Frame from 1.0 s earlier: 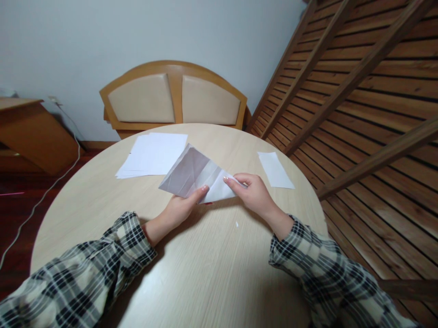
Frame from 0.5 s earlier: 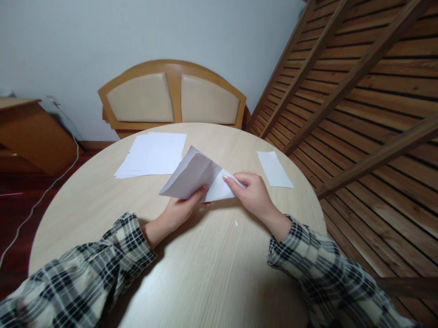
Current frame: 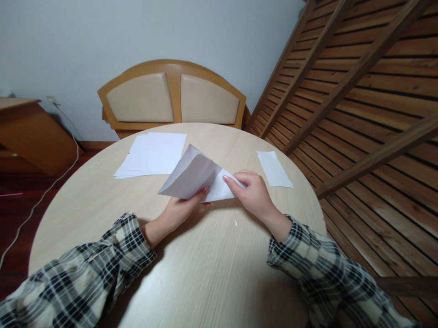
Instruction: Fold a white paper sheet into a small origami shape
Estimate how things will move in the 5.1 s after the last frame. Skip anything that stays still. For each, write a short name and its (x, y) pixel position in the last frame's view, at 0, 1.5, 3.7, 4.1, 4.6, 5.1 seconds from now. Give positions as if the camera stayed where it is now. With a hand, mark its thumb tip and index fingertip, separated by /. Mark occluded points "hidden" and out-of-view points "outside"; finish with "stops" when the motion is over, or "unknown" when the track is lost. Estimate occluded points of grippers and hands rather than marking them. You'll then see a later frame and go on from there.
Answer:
left hand: (206, 190)/(205, 185) (207, 192)/(202, 182) (207, 179)/(204, 180) (208, 180)/(204, 173) stops
right hand: (224, 177)/(236, 194) (223, 180)/(221, 186) (201, 191)/(205, 201) (206, 189)/(209, 198) (210, 188)/(215, 197) (214, 183)/(222, 198)

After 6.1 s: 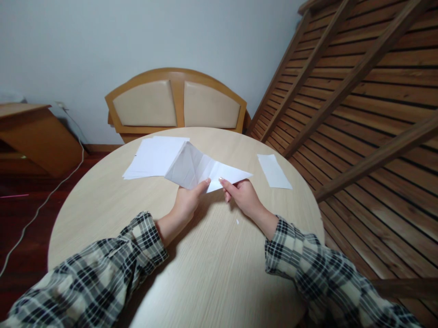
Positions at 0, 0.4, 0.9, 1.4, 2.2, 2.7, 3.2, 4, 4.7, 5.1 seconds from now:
left hand: (209, 178)/(205, 169) (210, 180)/(204, 177) (211, 180)/(207, 171) (209, 179)/(205, 173) (205, 180)/(199, 173) (204, 181)/(198, 171) (205, 180)/(199, 173) (205, 179)/(197, 175) stops
right hand: (219, 180)/(224, 195) (220, 179)/(221, 189) (222, 178)/(227, 192) (228, 172)/(231, 192) (227, 174)/(232, 187) (235, 169)/(236, 187) (239, 166)/(238, 186) (246, 163)/(243, 180) (227, 175)/(226, 189) (228, 174)/(227, 186)

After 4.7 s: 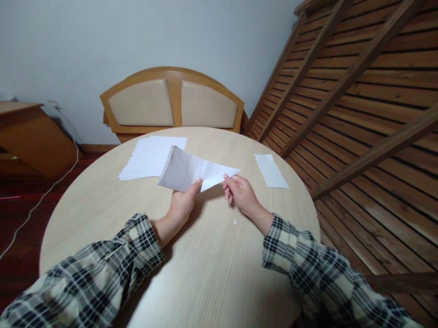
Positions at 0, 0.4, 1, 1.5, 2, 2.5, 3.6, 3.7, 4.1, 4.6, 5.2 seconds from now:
folded white origami paper: (196, 170) (196, 171) (195, 172) (199, 172) (206, 179) (214, 170) (209, 159) (211, 159) (207, 159) (205, 159) (200, 159)
left hand: (202, 179)/(196, 177) (202, 180)/(197, 177) (203, 180)/(195, 173) (204, 183)/(197, 177) (212, 189)/(205, 179) (211, 190)/(211, 197) (206, 175)/(206, 180) (207, 176)/(207, 183) (207, 174)/(203, 194) (207, 177)/(201, 199) (204, 175)/(196, 194)
right hand: (224, 175)/(224, 188) (225, 174)/(225, 186) (236, 168)/(231, 181) (234, 168)/(229, 177) (226, 178)/(224, 183) (233, 171)/(231, 175) (205, 174)/(209, 189) (205, 174)/(211, 190) (207, 176)/(217, 192) (211, 173)/(213, 191) (217, 168)/(218, 186)

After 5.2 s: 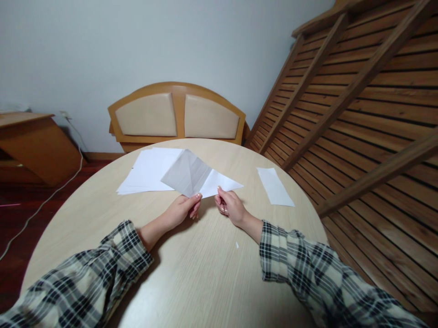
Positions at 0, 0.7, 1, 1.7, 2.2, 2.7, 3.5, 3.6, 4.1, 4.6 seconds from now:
folded white origami paper: (200, 176) (197, 175) (195, 175) (201, 171) (205, 185) (202, 188) (201, 184) (202, 184) (203, 188) (204, 188)
left hand: (203, 194)/(195, 215) (201, 193)/(192, 213) (200, 193)/(192, 213) (190, 185)/(189, 202) (197, 198)/(202, 185) (189, 185)/(197, 186) (196, 190)/(193, 184) (196, 190)/(193, 184) (200, 194)/(197, 182) (200, 196)/(197, 185)
right hand: (217, 186)/(218, 205) (226, 181)/(227, 199) (233, 176)/(231, 192) (236, 175)/(236, 187) (225, 182)/(221, 194) (218, 187)/(221, 176) (227, 188)/(224, 170) (225, 193)/(220, 174) (222, 198)/(213, 192) (225, 195)/(215, 194)

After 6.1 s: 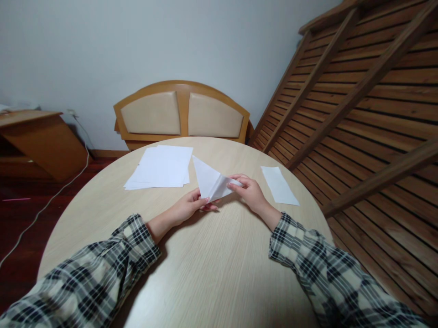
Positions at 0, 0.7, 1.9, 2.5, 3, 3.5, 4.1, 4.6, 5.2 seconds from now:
folded white origami paper: (213, 181) (213, 182) (213, 180) (213, 181) (211, 182) (211, 182) (212, 183) (219, 193) (218, 191)
left hand: (213, 198)/(216, 194) (211, 199)/(217, 194) (213, 196)/(212, 198) (213, 194)/(212, 198) (213, 193)/(213, 200) (212, 193)/(211, 201) (213, 195)/(211, 202) (215, 203)/(213, 210) (217, 204)/(214, 208)

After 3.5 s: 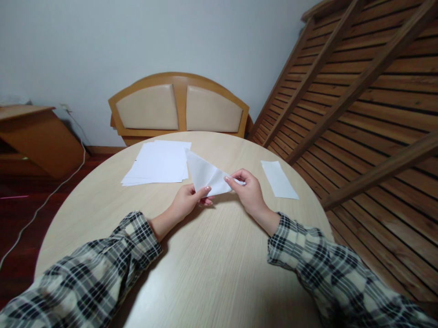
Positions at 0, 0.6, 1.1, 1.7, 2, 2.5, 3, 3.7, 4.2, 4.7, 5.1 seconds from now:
folded white origami paper: (210, 177) (211, 178) (218, 188) (218, 186) (217, 186) (218, 187) (221, 190) (218, 191) (218, 189) (222, 181) (223, 181)
left hand: (212, 188)/(211, 196) (212, 190)/(211, 196) (215, 198)/(213, 205) (216, 199)/(214, 203) (216, 198)/(214, 202) (216, 196)/(214, 204) (217, 199)/(212, 209) (215, 196)/(210, 206) (214, 194)/(209, 205) (211, 190)/(209, 199) (209, 188)/(208, 198)
right hand: (226, 177)/(230, 182) (224, 179)/(229, 177) (222, 183)/(223, 187) (222, 182)/(223, 187) (222, 181)/(224, 186) (222, 181)/(225, 187) (218, 194)/(218, 194) (216, 193)/(219, 196) (220, 184)/(223, 195) (226, 177)/(227, 188) (227, 176)/(227, 185)

